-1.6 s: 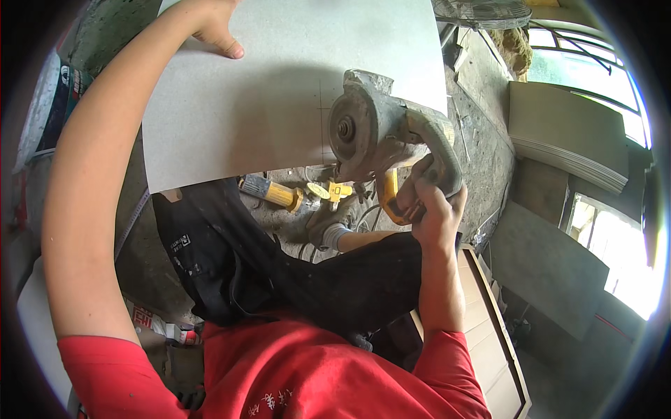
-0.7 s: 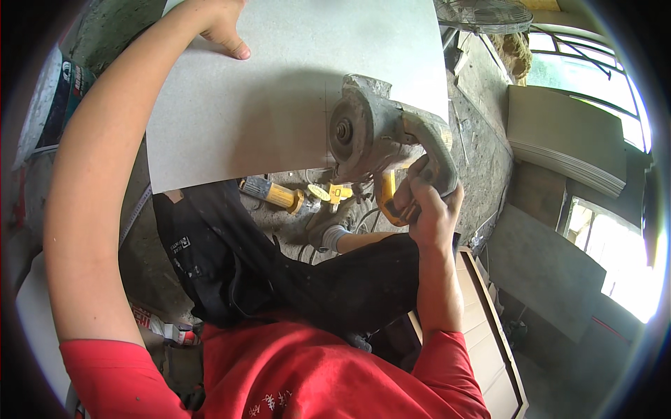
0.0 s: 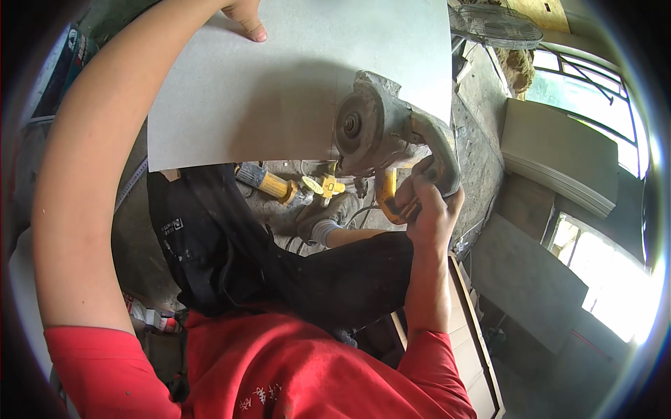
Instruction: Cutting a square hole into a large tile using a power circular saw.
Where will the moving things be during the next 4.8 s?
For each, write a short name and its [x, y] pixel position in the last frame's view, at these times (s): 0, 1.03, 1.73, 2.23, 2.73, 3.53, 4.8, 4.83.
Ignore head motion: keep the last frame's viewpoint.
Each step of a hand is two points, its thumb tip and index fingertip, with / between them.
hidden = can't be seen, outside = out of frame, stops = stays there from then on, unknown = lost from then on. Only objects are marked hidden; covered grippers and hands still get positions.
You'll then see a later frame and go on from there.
dusty grey and yellow circular saw: [390, 135] [391, 132] [390, 131] [393, 134] [393, 134] [393, 138] [405, 139] [411, 139]
right hand: [419, 180]/[417, 171] [422, 175]/[418, 168] [422, 173]/[418, 165] [425, 177]/[420, 170] [427, 176]/[422, 169] [426, 181]/[422, 173] [438, 183]/[434, 175] [444, 185]/[440, 176]

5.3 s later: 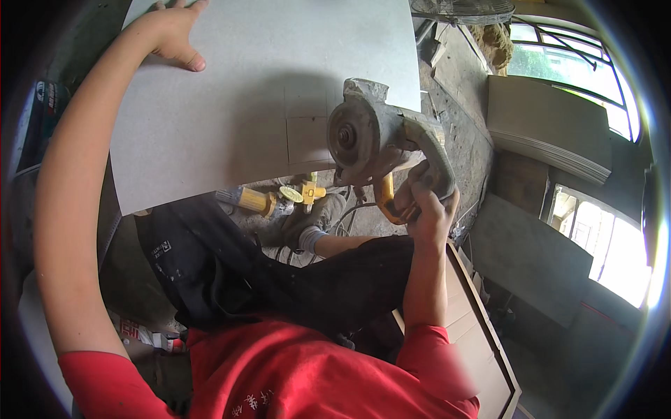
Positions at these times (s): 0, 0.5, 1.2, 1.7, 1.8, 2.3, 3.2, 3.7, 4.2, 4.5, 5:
right hand: [418, 185]/[415, 177] [417, 182]/[410, 173] [417, 181]/[413, 173] [419, 176]/[415, 169] [419, 175]/[414, 168] [417, 172]/[412, 166] [417, 174]/[413, 170] stops

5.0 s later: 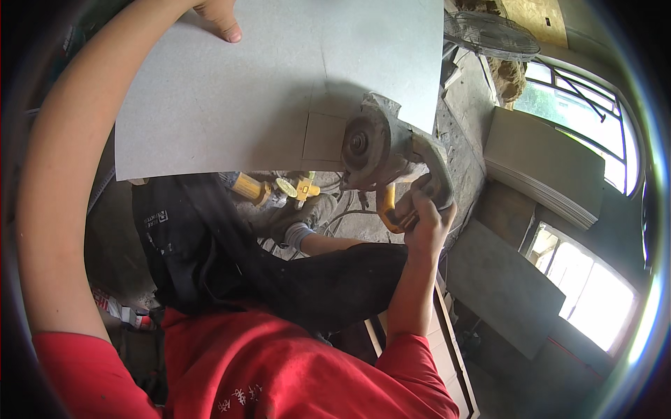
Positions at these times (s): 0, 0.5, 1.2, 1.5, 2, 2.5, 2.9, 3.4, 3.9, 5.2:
dusty grey and yellow circular saw: [393, 154] [394, 156] [394, 153] [417, 157] [405, 158] [404, 158] [402, 157] stops
right hand: [418, 194]/[415, 186] [418, 196]/[414, 187] [420, 193]/[416, 185] [439, 201]/[437, 193] [425, 199]/[423, 187] [423, 199]/[422, 190] [422, 199]/[421, 190] stops

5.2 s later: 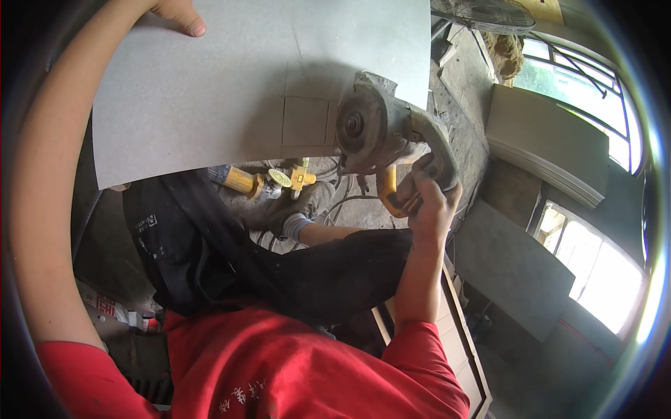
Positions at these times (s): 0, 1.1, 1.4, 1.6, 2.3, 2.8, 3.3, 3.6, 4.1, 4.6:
dusty grey and yellow circular saw: [391, 135] [389, 138] [390, 136] [391, 135] [390, 135] [392, 138] [443, 153] [426, 144] [419, 139] [416, 139]
right hand: [421, 174]/[418, 168] [417, 179]/[413, 171] [419, 174]/[415, 168] [420, 173]/[416, 168] [420, 173]/[415, 167] [421, 174]/[416, 166] [469, 201]/[464, 190] [451, 187]/[446, 176] [443, 177]/[437, 169] [437, 175]/[435, 169]

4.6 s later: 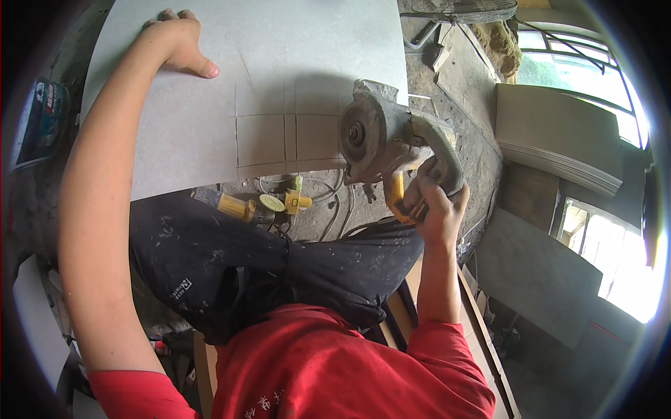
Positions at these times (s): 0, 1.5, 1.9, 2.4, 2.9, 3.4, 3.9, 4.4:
left hand: [199, 69]/[178, 12] [213, 74]/[178, 13] [224, 75]/[194, 1] [217, 74]/[181, 11] unknown
right hand: [425, 181]/[422, 174] [432, 174]/[428, 166] [432, 180]/[427, 174] [431, 175]/[428, 169] [433, 178]/[428, 171] [431, 172]/[426, 163] stops

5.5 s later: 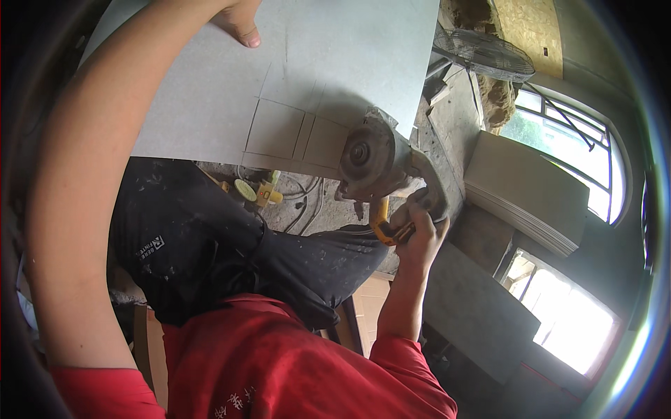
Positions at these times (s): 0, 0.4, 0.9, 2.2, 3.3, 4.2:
dusty grey and yellow circular saw: [390, 168] [406, 185] [380, 284] [338, 215] [337, 203] [335, 198]
right hand: [416, 206]/[413, 198] [436, 227]/[430, 211] [400, 305]/[394, 293] [326, 257]/[328, 255] [325, 242]/[326, 240] [332, 238]/[334, 236]

